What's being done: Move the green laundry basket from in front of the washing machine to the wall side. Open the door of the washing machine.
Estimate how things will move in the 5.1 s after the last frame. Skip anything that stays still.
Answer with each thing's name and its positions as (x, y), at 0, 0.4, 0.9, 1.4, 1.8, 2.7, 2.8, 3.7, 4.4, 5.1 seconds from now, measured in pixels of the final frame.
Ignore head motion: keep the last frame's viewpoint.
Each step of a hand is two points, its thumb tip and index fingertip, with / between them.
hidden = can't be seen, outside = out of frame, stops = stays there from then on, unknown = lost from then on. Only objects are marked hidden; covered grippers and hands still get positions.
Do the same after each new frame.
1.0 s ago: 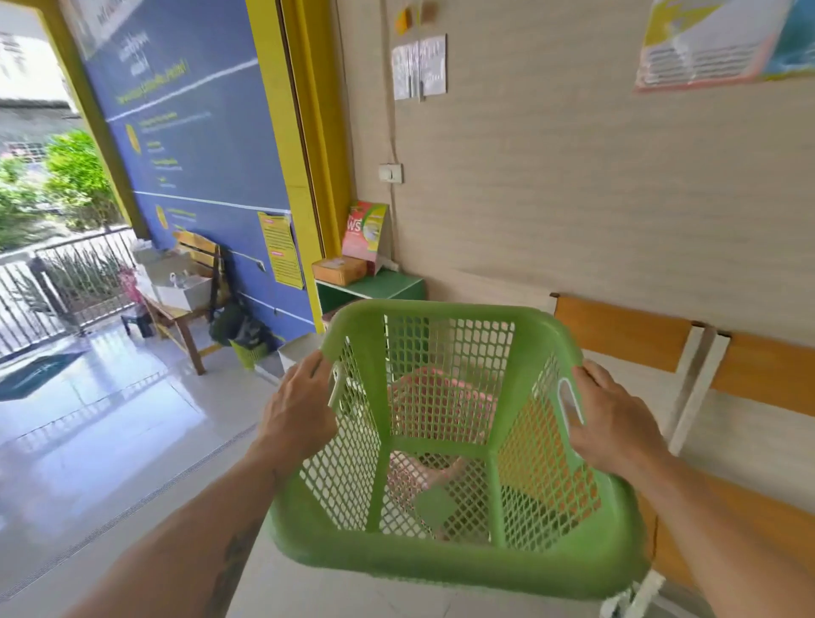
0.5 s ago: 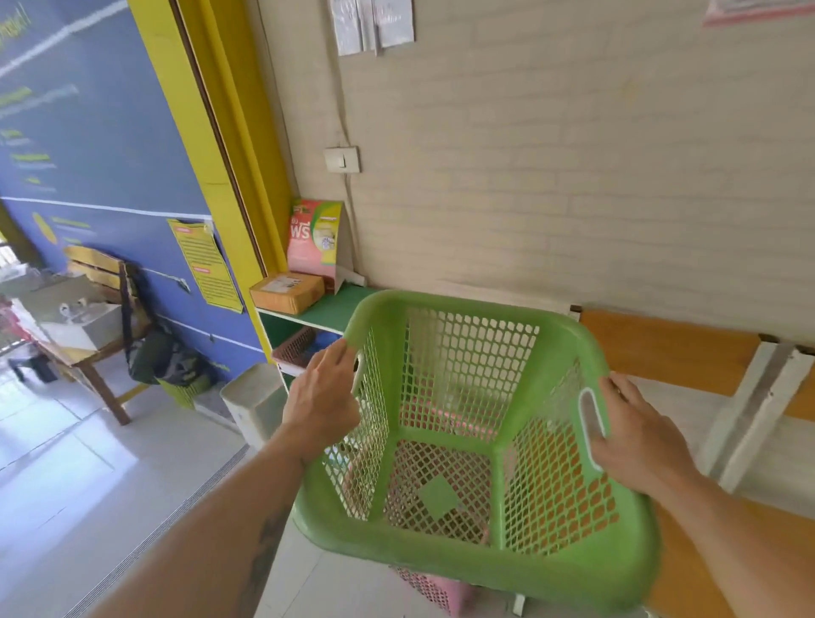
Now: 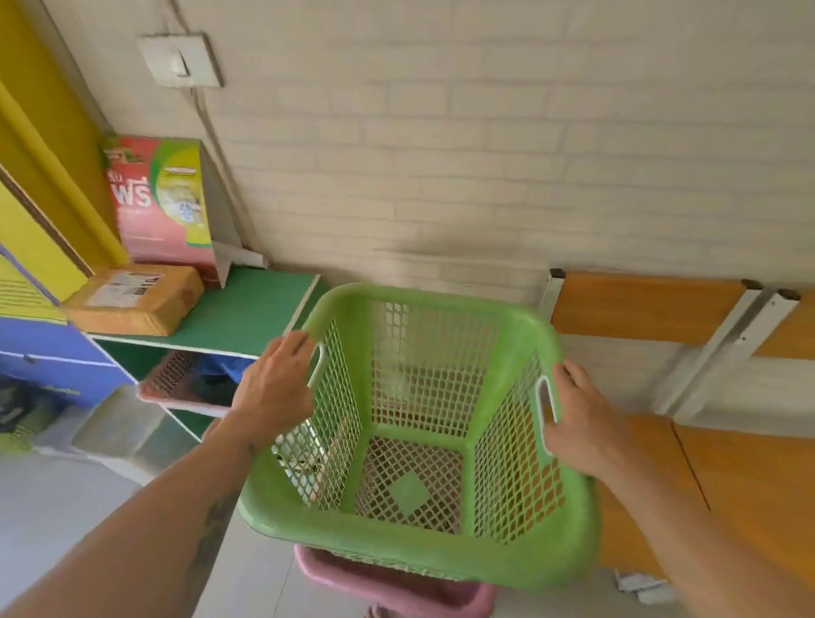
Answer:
green plastic laundry basket: (420, 436) (419, 480) (407, 501) (409, 502) (409, 502) hidden hidden hidden hidden hidden
left hand: (299, 390)/(314, 348) (312, 438)/(334, 395) (316, 465)/(337, 436) (344, 456)/(357, 441) (388, 506)/(412, 482) outside outside unknown
right hand: (553, 427)/(550, 378) (507, 498)/(523, 435) (477, 528)/(493, 462) (521, 529)/(538, 489) outside/(629, 581) unknown

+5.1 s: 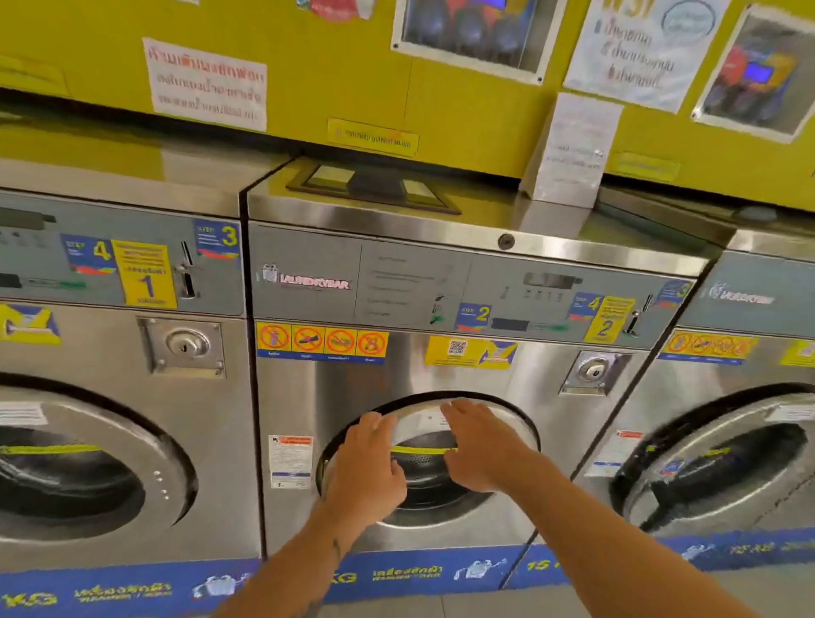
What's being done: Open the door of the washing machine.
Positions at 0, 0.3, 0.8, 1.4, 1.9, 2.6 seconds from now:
round steel and glass washing machine door: (427, 463) (428, 462) (440, 500) (549, 607) (596, 570) (619, 540)
left hand: (393, 463)/(394, 416) (385, 462)/(390, 416) (404, 500)/(413, 469) (583, 549)/(616, 522) (629, 535)/(686, 505) (711, 525)/(692, 478)
right hand: (448, 452)/(443, 397) (441, 454)/(432, 396) (476, 491)/(452, 435) outside outside/(731, 573) (749, 617)/(766, 519)

